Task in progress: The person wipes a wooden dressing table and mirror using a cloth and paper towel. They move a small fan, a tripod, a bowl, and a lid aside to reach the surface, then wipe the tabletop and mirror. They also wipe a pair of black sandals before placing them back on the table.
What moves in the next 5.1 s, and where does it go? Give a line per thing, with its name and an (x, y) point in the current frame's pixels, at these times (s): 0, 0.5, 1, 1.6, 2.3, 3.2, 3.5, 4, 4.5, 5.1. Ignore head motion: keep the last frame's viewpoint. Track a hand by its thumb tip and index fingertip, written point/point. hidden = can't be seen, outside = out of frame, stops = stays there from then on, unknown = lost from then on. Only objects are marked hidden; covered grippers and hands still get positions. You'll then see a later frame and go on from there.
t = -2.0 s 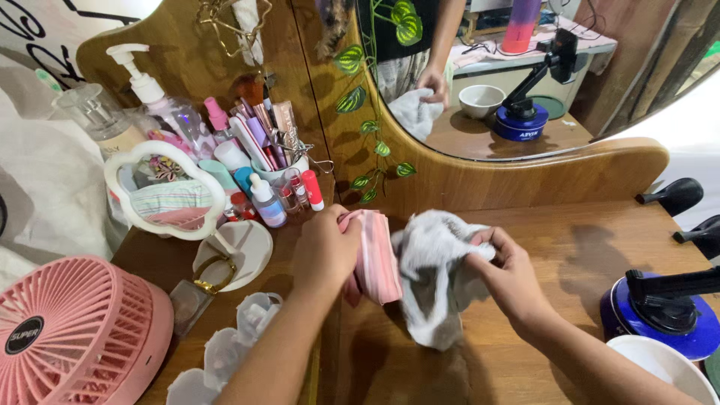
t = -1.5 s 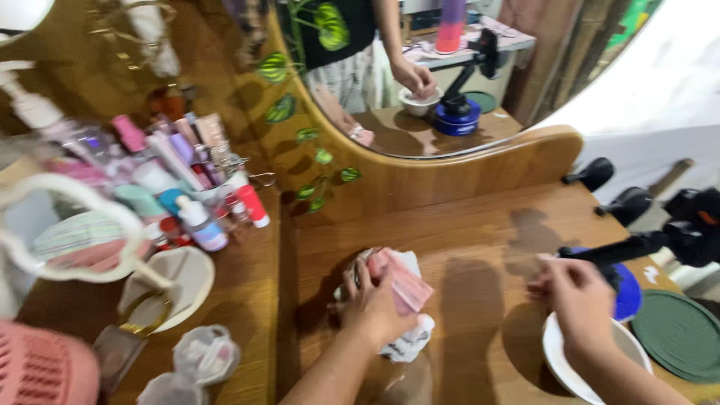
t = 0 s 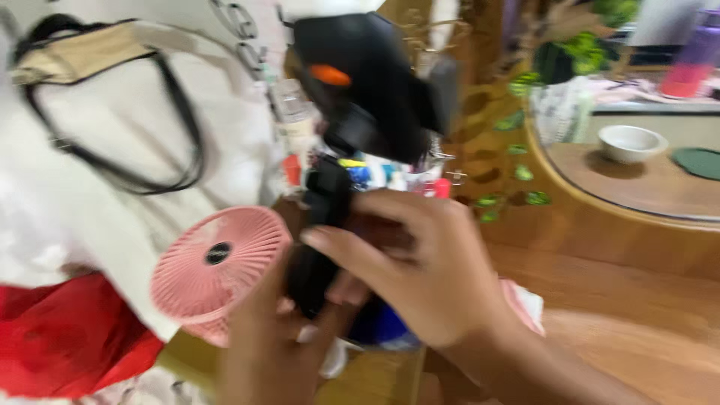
pink folded cloth: (513, 301) (513, 301) (513, 301) (524, 314) (538, 339) (540, 371) outside outside outside (718, 364)
white wiping cloth: (531, 308) (531, 308) (531, 308) (529, 341) (566, 374) (550, 365) outside outside outside outside
black phone holder on blue Nivea tin: (343, 247) (203, 228) (219, 230) (234, 252) (234, 252) (234, 252) (234, 252) (234, 252) hidden hidden
white bowl: outside outside outside outside outside (642, 335) (542, 301) (514, 302) stops
left hand: (351, 292)/(337, 253) (175, 235)/(156, 215) (197, 246)/(165, 224) (532, 332)/(530, 285) (535, 349)/(538, 309) outside/(541, 358) outside/(540, 397) outside/(524, 384) outside outside
right hand: (332, 247)/(335, 247) (240, 289)/(263, 217) (283, 284)/(293, 236) (634, 368)/(641, 356) outside (686, 355)/(671, 347) (575, 312)/(566, 308) (599, 324)/(588, 317) outside outside

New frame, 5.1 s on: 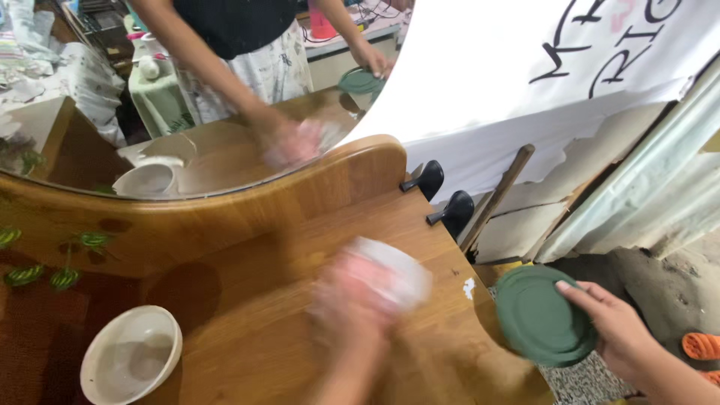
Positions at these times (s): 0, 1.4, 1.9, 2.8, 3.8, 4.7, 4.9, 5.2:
pink folded cloth: (360, 281) (373, 223) (367, 211) (466, 303) (406, 291) (402, 275) (407, 374) (300, 372)
white wiping cloth: (385, 277) (399, 232) (383, 211) (489, 322) (406, 283) (415, 271) (419, 370) (303, 356)
round dark green lid: (544, 315) (512, 301) (530, 300) (546, 296) (502, 286) (519, 294) (482, 274) (376, 255)
left hand: (366, 292)/(349, 266) (385, 243)/(394, 215) (371, 234)/(369, 209) (454, 314)/(466, 284) (409, 302)/(399, 262) (410, 304)/(406, 262) (356, 379)/(360, 324) (299, 377)/(290, 333)
right hand: (567, 290)/(559, 293) (524, 281)/(511, 272) (546, 283)/(534, 274) (562, 282)/(549, 273) (518, 266)/(509, 268) (531, 274)/(518, 277) (493, 254)/(483, 253) (394, 237)/(388, 231)

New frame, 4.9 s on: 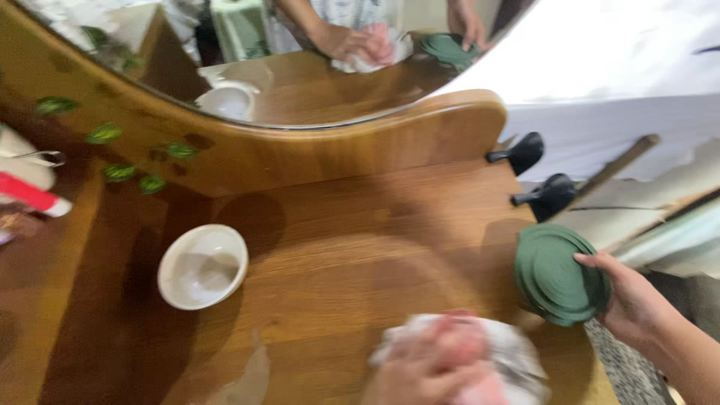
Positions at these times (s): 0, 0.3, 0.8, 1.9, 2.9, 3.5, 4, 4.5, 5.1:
pink folded cloth: (464, 354) (349, 322) (492, 382) (500, 349) (332, 299) (242, 349) (163, 278) (282, 209) (320, 278)
white wiping cloth: (478, 354) (354, 308) (466, 374) (527, 359) (335, 287) (245, 325) (160, 264) (283, 220) (321, 290)
white bowl: (202, 267) (202, 267) (202, 267) (202, 267) (202, 267) (202, 267) (246, 226) (368, 203) (351, 201)
round dark green lid: (560, 273) (442, 227) (415, 230) stops
left hand: (406, 344)/(422, 293) (347, 326)/(346, 283) (423, 286)/(420, 251) (506, 377)/(529, 347) (336, 312)/(314, 276) (254, 389)/(243, 331) (189, 294)/(159, 267) (264, 213)/(278, 200) (304, 293)/(312, 270)
right hand: (580, 256)/(563, 252) (469, 212)/(460, 205) (503, 215)/(495, 206) (569, 273)/(571, 242) (499, 309)/(500, 256) (273, 280)/(273, 250) (268, 231)/(269, 223) (399, 214)/(395, 210) (391, 209)/(388, 203)

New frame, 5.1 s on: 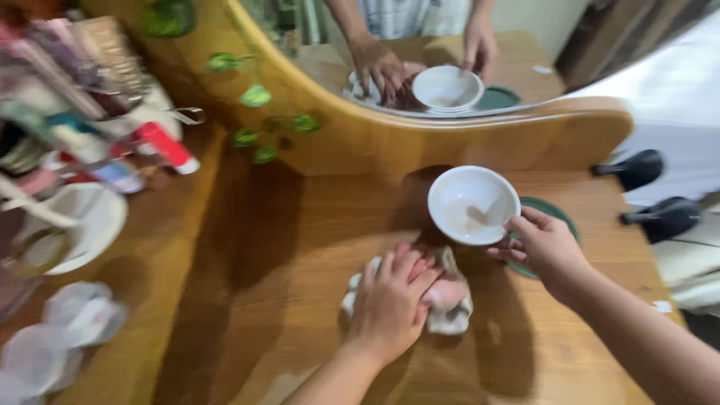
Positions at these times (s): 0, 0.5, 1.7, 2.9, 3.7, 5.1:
pink folded cloth: (432, 283) (307, 360) (573, 345) outside outside outside
white wiping cloth: (433, 297) (334, 359) (512, 333) (650, 392) outside (632, 325)
white bowl: (474, 205) (378, 198) (577, 206) stops
black strappy heeled sandal: (666, 217) (666, 217) (666, 217) (666, 217) (666, 217) (639, 273)
left hand: (413, 298)/(422, 275) (303, 331)/(294, 287) (511, 353)/(485, 309) outside/(633, 384) outside (648, 353)/(608, 333)
right hand: (509, 217)/(498, 210) (414, 204)/(407, 202) (595, 290)/(574, 215) (622, 351)/(557, 276) (602, 329)/(549, 274) (671, 279)/(619, 264)

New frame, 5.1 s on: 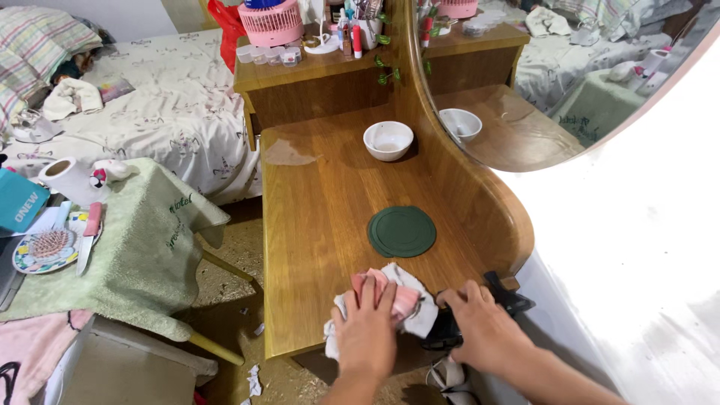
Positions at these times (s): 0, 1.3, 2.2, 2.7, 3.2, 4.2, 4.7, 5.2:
pink folded cloth: (387, 295) (282, 198) stops
white wiping cloth: (396, 306) (314, 278) (335, 202) (239, 182) (189, 155) (91, 172) (99, 243) (168, 240)
black strappy heeled sandal: (448, 326) (413, 237) (323, 211) (272, 187) (218, 232) (169, 299) (187, 323) (196, 270)
left hand: (381, 319)/(380, 279) (292, 268)/(297, 258) (334, 219)/(328, 190) (194, 183)/(209, 187) (191, 143)/(184, 133) (64, 183)/(31, 178) (93, 272)/(42, 243) (158, 252)/(102, 224)
right hand: (455, 352)/(442, 298) (482, 220)/(459, 242) (371, 213)/(348, 214) (343, 185)/(320, 190) (282, 237)/(274, 258) (228, 299)/(227, 278) (219, 312)/(221, 289) (250, 281)/(246, 250)

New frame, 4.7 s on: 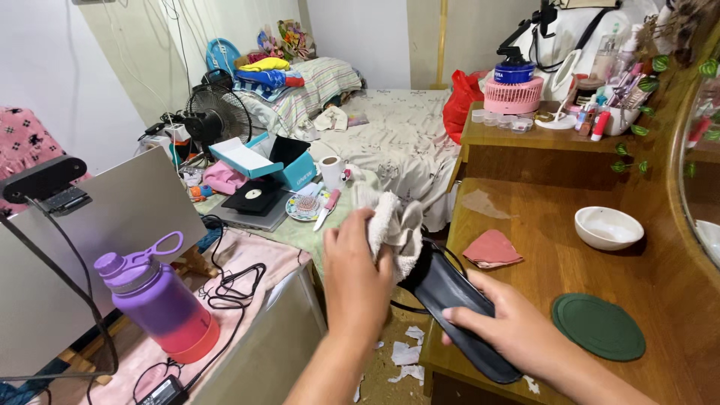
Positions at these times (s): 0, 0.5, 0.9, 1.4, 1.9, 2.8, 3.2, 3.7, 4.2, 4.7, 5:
white wiping cloth: (394, 231) (445, 246) (508, 237) (549, 259) (426, 175) (479, 225) (504, 250) (499, 268) (522, 300) (471, 215) (500, 221)
black strappy heeled sandal: (452, 306) (460, 276) (473, 245) (526, 223) (532, 235) (495, 240) (484, 222) (472, 212) (494, 214) (488, 228) (497, 211)
left hand: (384, 247)/(368, 219) (442, 251)/(408, 221) (500, 237)/(465, 196) (509, 257)/(503, 221) (419, 157)/(417, 139) (481, 244)/(465, 186) (507, 285)/(490, 239) (486, 316)/(486, 255) (498, 310)/(506, 275) (495, 244)/(462, 189) (512, 255)/(495, 202)
right hand: (445, 311)/(442, 296) (471, 301)/(467, 276) (505, 297)/(489, 271) (553, 273)/(542, 243) (539, 272)/(539, 252) (518, 252)/(516, 251) (533, 232)/(506, 245) (524, 205)/(479, 237) (554, 203)/(492, 241) (537, 223)/(497, 238) (557, 220)/(518, 235)

